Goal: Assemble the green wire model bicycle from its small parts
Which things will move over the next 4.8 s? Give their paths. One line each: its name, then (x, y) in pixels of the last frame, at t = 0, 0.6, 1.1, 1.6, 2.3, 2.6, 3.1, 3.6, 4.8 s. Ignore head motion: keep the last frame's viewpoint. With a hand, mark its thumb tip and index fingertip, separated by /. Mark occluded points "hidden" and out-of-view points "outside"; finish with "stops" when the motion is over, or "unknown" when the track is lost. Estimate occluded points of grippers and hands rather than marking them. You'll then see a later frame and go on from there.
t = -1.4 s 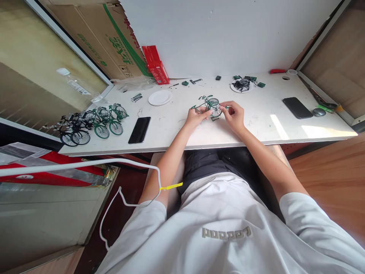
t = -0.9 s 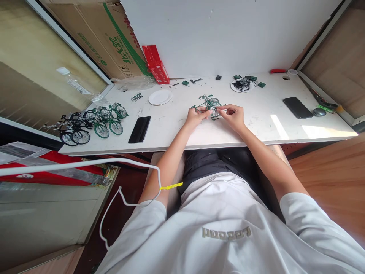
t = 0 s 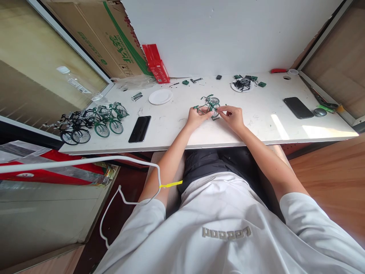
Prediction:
right hand: (216, 111)/(217, 112) (215, 110)/(218, 112) (216, 110)/(221, 114) (218, 108)/(221, 115) (224, 105)/(223, 112) (220, 106)/(221, 108) (222, 105)/(222, 108) (224, 104)/(223, 107) (222, 104)/(222, 105)

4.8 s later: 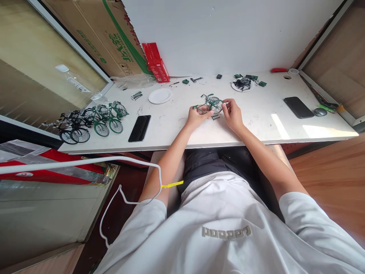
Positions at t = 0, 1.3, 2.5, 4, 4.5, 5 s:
right hand: (222, 104)/(223, 104) (216, 111)/(220, 113) (219, 110)/(220, 117) (218, 111)/(220, 118) (218, 112)/(219, 116) (218, 114)/(220, 113)

